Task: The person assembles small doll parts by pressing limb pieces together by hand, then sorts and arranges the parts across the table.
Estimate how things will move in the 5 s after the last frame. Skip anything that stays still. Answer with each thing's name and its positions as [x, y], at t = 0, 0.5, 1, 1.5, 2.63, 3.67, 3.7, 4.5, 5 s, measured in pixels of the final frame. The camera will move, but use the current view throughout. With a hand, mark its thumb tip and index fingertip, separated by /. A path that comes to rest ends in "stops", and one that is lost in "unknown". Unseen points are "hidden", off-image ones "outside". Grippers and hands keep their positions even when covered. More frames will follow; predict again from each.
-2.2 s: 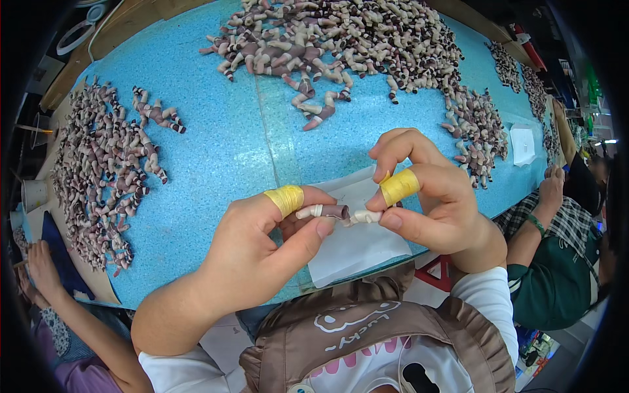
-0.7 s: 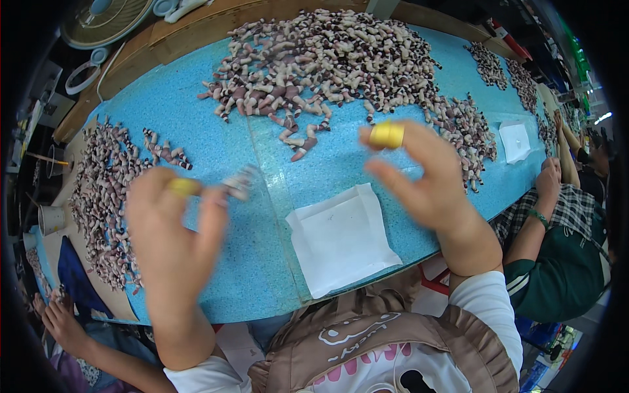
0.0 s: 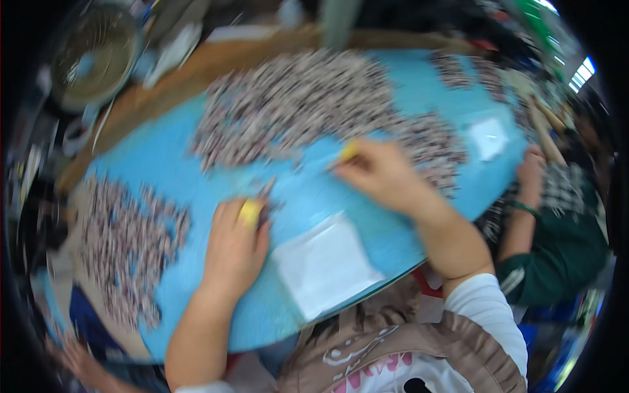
mauve and cream doll body: [261, 204] hidden hidden hidden [230, 218] [268, 265] [269, 265] [275, 271] hidden
cream doll limb: [334, 167] hidden hidden hidden [315, 276] [282, 261] [283, 262] [290, 271] hidden
left hand: [263, 225]/[264, 206] [215, 197]/[218, 188] [206, 191]/[208, 187] [199, 196]/[201, 193] [233, 230]/[232, 214] [272, 275]/[272, 261] [272, 275]/[272, 261] [278, 281]/[274, 267] [179, 233]/[171, 220]

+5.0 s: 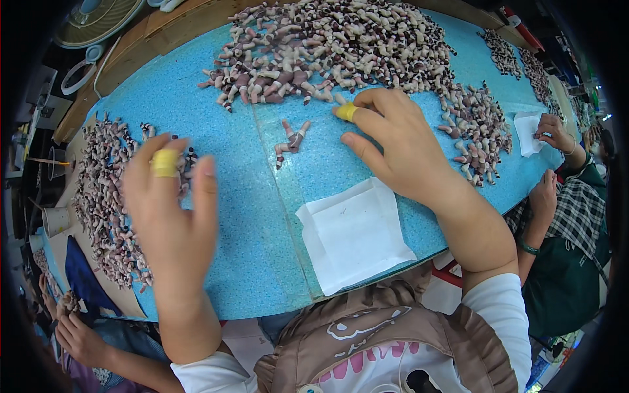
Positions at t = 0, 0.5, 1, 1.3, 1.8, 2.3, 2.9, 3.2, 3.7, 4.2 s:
mauve and cream doll body: [294, 141] [275, 161] [256, 170] [260, 174] [326, 224] [327, 230] [335, 246] [336, 243] hidden hidden
cream doll limb: [340, 102] [364, 128] [358, 227] [359, 251] [358, 230] [345, 231] [354, 245] [352, 242] hidden hidden
pile of assembled doll bodies: [106, 196] [106, 196] [106, 196] [106, 196] [106, 196] [106, 196] [106, 196] [106, 196] [106, 196] [111, 211]
left hand: [197, 165]/[188, 147] [270, 180]/[270, 161] [258, 183]/[249, 162] [265, 190]/[252, 149] [325, 237]/[322, 205] [326, 247]/[322, 222] [335, 263]/[331, 244] [336, 259]/[333, 245] [180, 166]/[165, 159] [197, 137]/[177, 109]
right hand: [356, 134]/[350, 111] [370, 134]/[376, 125] [377, 228]/[377, 225] [381, 250]/[375, 241] [372, 234]/[373, 224] [361, 240]/[353, 229] [365, 250]/[360, 237] [363, 250]/[358, 238] [395, 104]/[398, 74] [388, 116]/[386, 100]

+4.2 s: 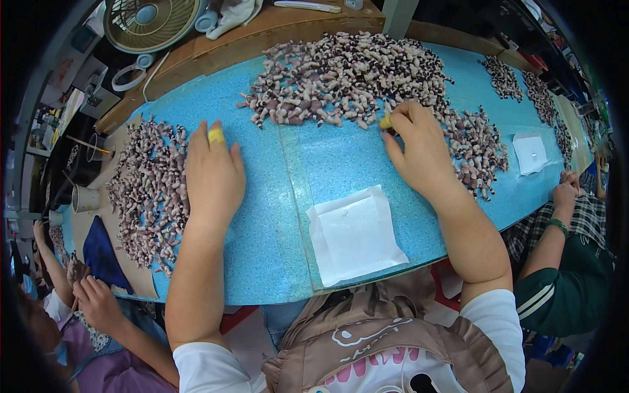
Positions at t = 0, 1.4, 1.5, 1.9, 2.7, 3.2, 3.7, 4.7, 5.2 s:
pile of assembled doll bodies: [149, 192] [157, 152] [156, 152] [153, 160] [163, 151] stops
mauve and cream doll body: hidden hidden hidden hidden hidden hidden hidden [289, 158] [309, 189]
cream doll limb: hidden hidden hidden hidden [376, 145] [377, 157] [377, 149] [361, 224] [360, 247]
left hand: [231, 146]/[217, 121] [206, 162]/[159, 146] [202, 160]/[161, 138] [232, 141]/[231, 124] [284, 169]/[284, 146] [173, 149]/[167, 132] [240, 153]/[235, 137] [291, 169]/[291, 151] [311, 201]/[308, 183]
right hand: [389, 139]/[388, 125] [381, 141]/[386, 124] [382, 142]/[383, 127] [387, 141]/[384, 127] [381, 153]/[381, 145] [385, 164]/[378, 153] [379, 164]/[373, 146] [380, 235]/[364, 224] [373, 253]/[365, 243]

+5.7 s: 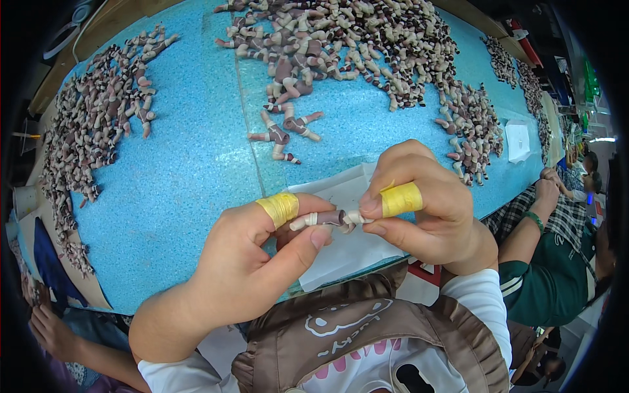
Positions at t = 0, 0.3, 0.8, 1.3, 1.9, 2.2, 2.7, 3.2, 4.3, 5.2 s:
mauve and cream doll body: [326, 218] [319, 217] [325, 226] [320, 231] [142, 158] stops
cream doll limb: [356, 217] [341, 219] [346, 226] [340, 235] hidden hidden hidden hidden hidden hidden
mauve and cream doll body: [277, 137] [277, 137] [277, 137] [277, 137] [277, 137] [273, 148] [268, 151] [266, 141] [321, 223] [321, 232]
cream doll limb: hidden hidden hidden hidden [391, 90] [378, 114] [344, 206] [345, 240] [340, 221] [344, 235]
left hand: [322, 234]/[328, 213] [316, 233]/[321, 209] [323, 242]/[324, 213] [323, 246]/[319, 228] [239, 148]/[236, 116] [257, 160]/[265, 136] [265, 161]/[268, 136] [265, 156]/[269, 132] [321, 235]/[328, 212] [322, 250]/[321, 230]
right hand: [364, 232]/[367, 214] [351, 233]/[347, 218] [350, 239]/[351, 223] [345, 249]/[349, 232] [393, 100]/[402, 93] [386, 125]/[391, 115] [365, 219]/[359, 206] [364, 242]/[364, 234] [350, 231]/[345, 219] [350, 247]/[353, 234]

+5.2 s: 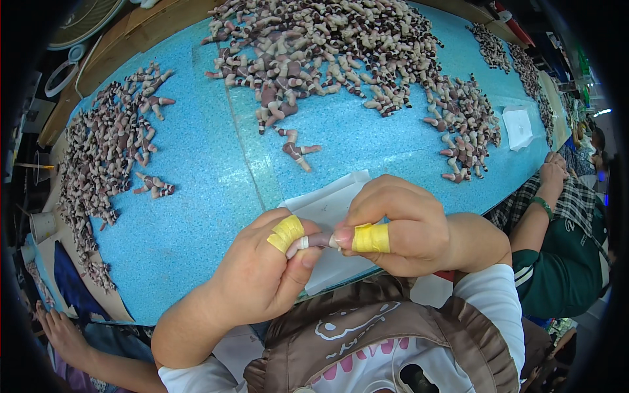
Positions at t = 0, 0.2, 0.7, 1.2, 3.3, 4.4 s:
mauve and cream doll body: [316, 240] [304, 194] [150, 177] [150, 177] hidden hidden
cream doll limb: [335, 241] [320, 185] hidden hidden hidden hidden
mauve and cream doll body: [294, 150] [294, 150] [294, 150] [292, 144] [309, 225] [261, 164]
cream doll limb: hidden hidden [373, 107] [372, 126] [330, 223] [278, 150]
left hand: [318, 256]/[316, 238] [287, 214]/[283, 198] [291, 197]/[300, 165] [277, 171]/[272, 155] [308, 238]/[312, 219] [244, 189]/[240, 169]
right hand: [344, 251]/[341, 240] [344, 195]/[339, 174] [378, 122]/[382, 110] [382, 129]/[392, 121] [348, 228]/[341, 219] [356, 179]/[357, 151]

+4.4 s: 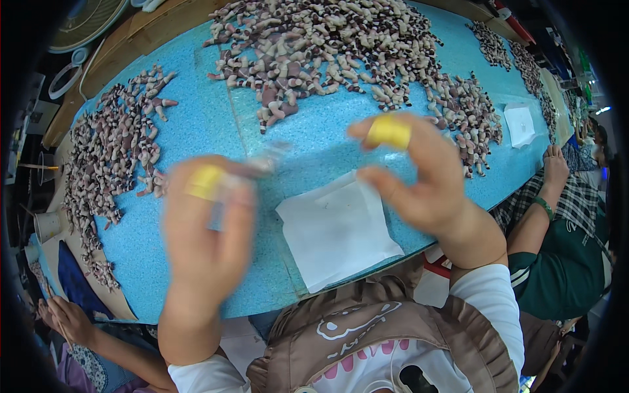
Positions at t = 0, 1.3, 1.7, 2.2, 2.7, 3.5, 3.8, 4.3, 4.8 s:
mauve and cream doll body: hidden [271, 150] [250, 148] [311, 215] [319, 222] [316, 234] [319, 230] [321, 233] [326, 245]
cream doll limb: hidden [343, 207] [345, 233] [358, 217] [339, 220] [332, 232] [340, 231] [339, 234] [351, 249]
left hand: [244, 190]/[240, 169] [269, 164]/[263, 139] [260, 154]/[249, 143] [312, 228]/[317, 206] [320, 236]/[327, 214] [313, 246]/[323, 222] [315, 245]/[320, 229] [316, 246]/[317, 235] [321, 253]/[321, 234]
right hand: [354, 179]/[355, 151] [358, 219]/[355, 207] [366, 240]/[364, 236] [369, 232]/[375, 218] [354, 229]/[354, 224] [350, 241]/[338, 235] [348, 240]/[346, 230] [347, 245]/[346, 229] [357, 252]/[365, 236]

